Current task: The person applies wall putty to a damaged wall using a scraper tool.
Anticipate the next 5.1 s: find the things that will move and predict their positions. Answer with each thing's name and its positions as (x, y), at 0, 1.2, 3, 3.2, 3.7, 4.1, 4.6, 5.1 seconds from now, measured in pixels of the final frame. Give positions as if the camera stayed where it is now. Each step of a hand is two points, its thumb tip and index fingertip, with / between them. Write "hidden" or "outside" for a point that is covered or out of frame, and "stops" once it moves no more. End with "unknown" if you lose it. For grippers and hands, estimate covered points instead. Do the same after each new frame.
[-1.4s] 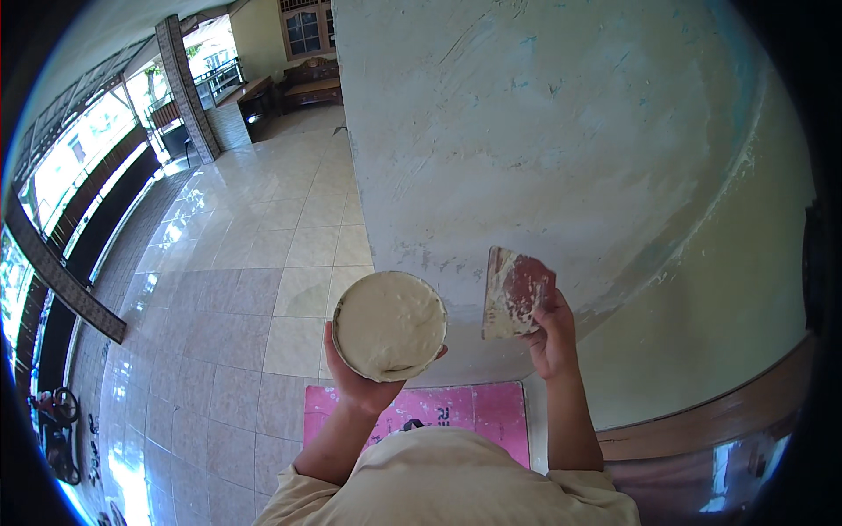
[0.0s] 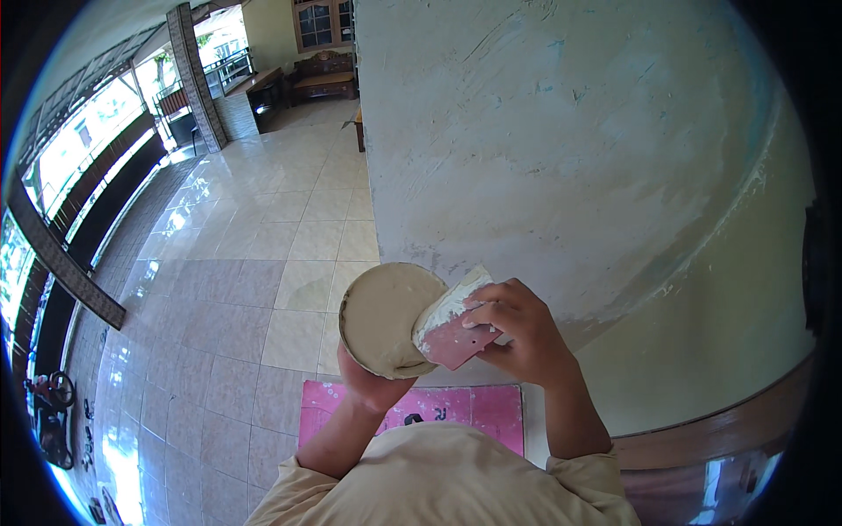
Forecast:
round tub of putty: hidden (398, 326) (430, 337) (420, 337) (437, 339) (442, 345) (427, 351) (419, 353)
red putty scraper: (457, 322) (503, 331) hidden hidden hidden outside hidden (749, 92)
right hand: (471, 347)/(470, 323) (505, 347)/(524, 330) unknown

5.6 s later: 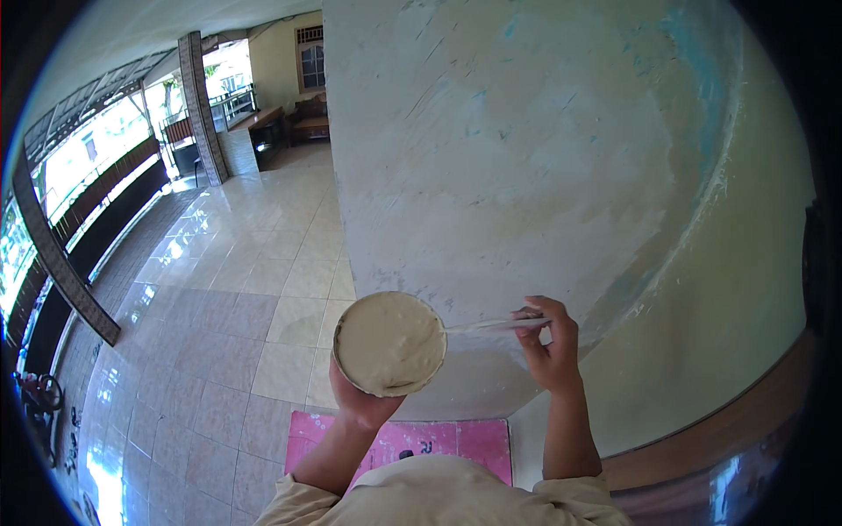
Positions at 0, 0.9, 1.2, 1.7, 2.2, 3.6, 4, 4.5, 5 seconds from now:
round tub of putty: (389, 343) (366, 339) (375, 337) (418, 338) hidden (463, 342) (442, 346) (427, 342) (424, 327)
red putty scraper: (503, 323) (440, 330) (442, 330) (503, 333) (573, 316) (702, 43) (703, 55) (692, 176) (557, 292)
left hand: (340, 334)/(381, 310) (324, 324)/(362, 309) (332, 321)/(377, 307) (369, 321)/(414, 305) unknown
right hand: (515, 327)/(527, 306) (443, 351)/(464, 329) (446, 358)/(460, 333) (507, 346)/(526, 331) (572, 321)/(597, 310) (704, 31)/(714, 43) (699, 46)/(705, 59) (695, 184)/(698, 181) (581, 300)/(582, 293)

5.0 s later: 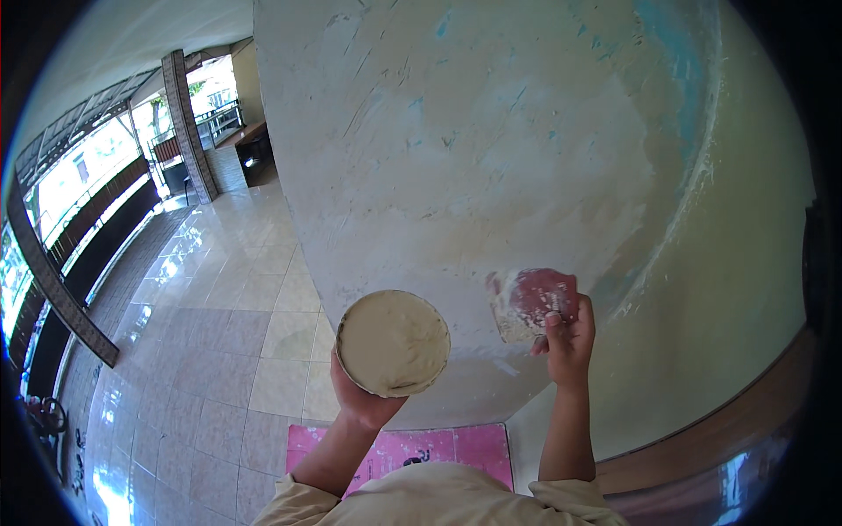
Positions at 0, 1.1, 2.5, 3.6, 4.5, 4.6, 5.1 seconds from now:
round tub of putty: (393, 343) hidden (407, 352) (431, 348) (432, 347) (441, 347) (444, 348)
red putty scraper: (531, 301) (432, 321) (461, 312) (581, 272) (676, 36) (698, 34) (701, 37)
right hand: (557, 309)/(559, 301) (429, 323)/(453, 285) (464, 291)/(491, 278) (596, 286)/(607, 274) (673, 30)/(683, 35) (694, 27)/(706, 36) (702, 28)/(706, 33)

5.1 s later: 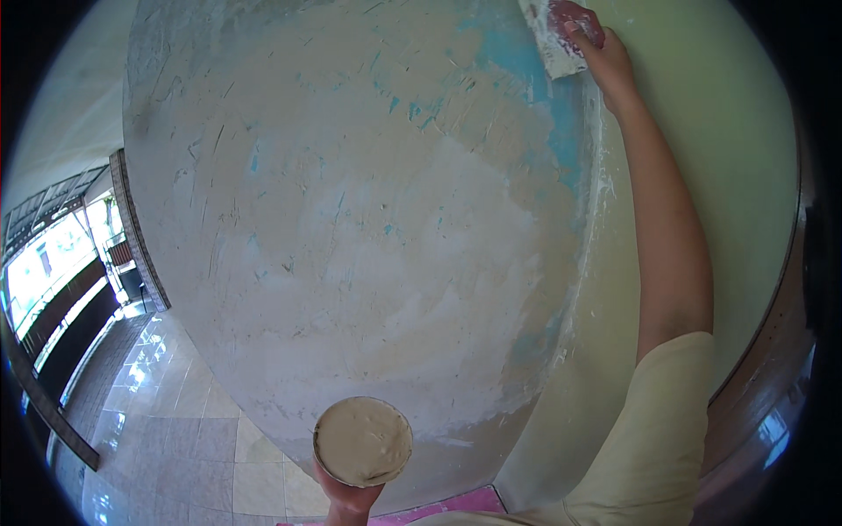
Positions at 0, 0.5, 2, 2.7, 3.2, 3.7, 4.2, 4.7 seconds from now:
round tub of putty: (363, 442) (366, 448) (336, 455) (333, 456) (329, 457) (334, 455) (339, 453) (348, 449)
red putty scraper: (562, 36) (567, 48) (379, 429) (378, 428) (380, 424) (405, 437) (418, 411) (557, 246)
left hand: (317, 444)/(341, 418) (324, 451)/(350, 422) (298, 446)/(331, 429) (293, 442)/(327, 427) (289, 444)/(323, 429) unknown
right hand: (557, 25)/(569, 29) (575, 41)/(584, 45) (379, 414)/(394, 400) (376, 413)/(393, 402) (377, 412)/(393, 400) (406, 429)/(418, 413) (424, 415)/(454, 411) (548, 256)/(567, 238)

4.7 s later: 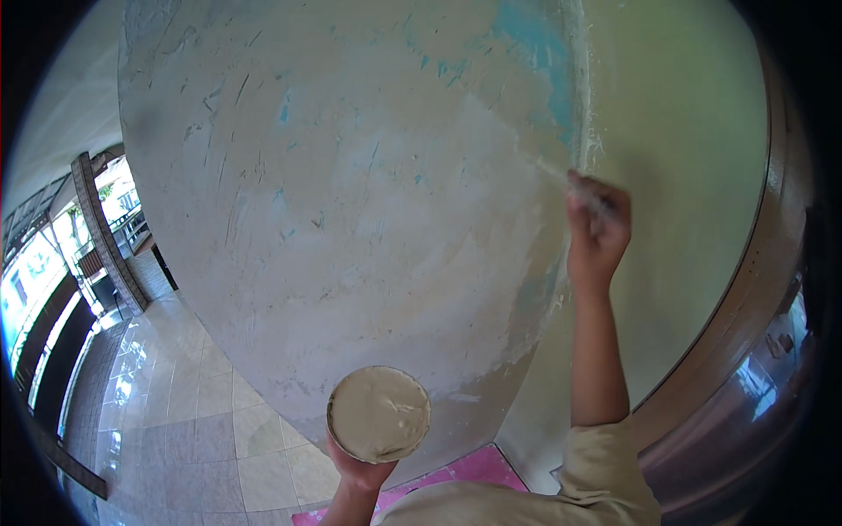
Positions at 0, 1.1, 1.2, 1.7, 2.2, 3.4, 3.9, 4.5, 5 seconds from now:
round tub of putty: (379, 414) (388, 411) (388, 410) (399, 413) (401, 415) (365, 427) (369, 412) (385, 419) (404, 425)
red putty scraper: (576, 189) (551, 35) (502, 62) (553, 36) (509, 18) (564, 54) (491, 334) (448, 379) (450, 386)
left hand: (333, 411)/(363, 387) (340, 418)/(365, 388) (342, 416)/(368, 387) (353, 417)/(380, 388) (354, 419)/(381, 390) (323, 428)/(346, 402) (323, 415)/(351, 387) (341, 424)/(369, 395) (361, 433)/(389, 401)
right hand: (570, 199)/(585, 183) (548, 27)/(566, 29) (510, 46)/(527, 31) (558, 26)/(582, 28) (511, 4)/(539, 7) (571, 43)/(577, 51) (494, 337)/(499, 311) (453, 362)/(442, 350) (452, 367)/(444, 353)

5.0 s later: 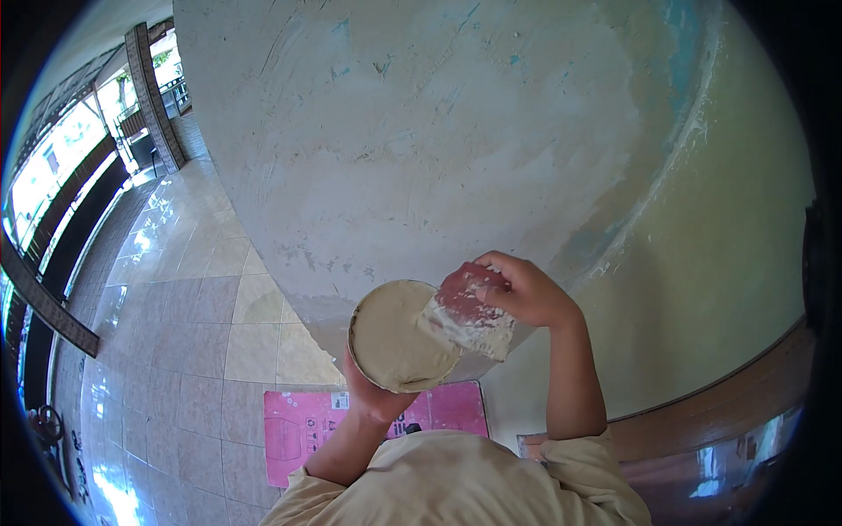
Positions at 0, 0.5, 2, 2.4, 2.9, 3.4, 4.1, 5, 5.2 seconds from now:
round tub of putty: (404, 337) (390, 336) (335, 311) (349, 322) (356, 321) (349, 318) (289, 321) stops
red putty scraper: (468, 310) (450, 310) (457, 315) (528, 305) (549, 278) hidden hidden hidden hidden
left hand: (355, 331)/(397, 304) (342, 327)/(384, 304) (295, 294)/(332, 278) (315, 303)/(348, 291) (318, 303)/(354, 290) (305, 306)/(338, 287) (247, 321)/(279, 297) stops
right hand: (479, 290)/(475, 271) (469, 289)/(463, 267) (479, 330)/(478, 318) (544, 308)/(553, 292) (549, 279)/(565, 265) unknown

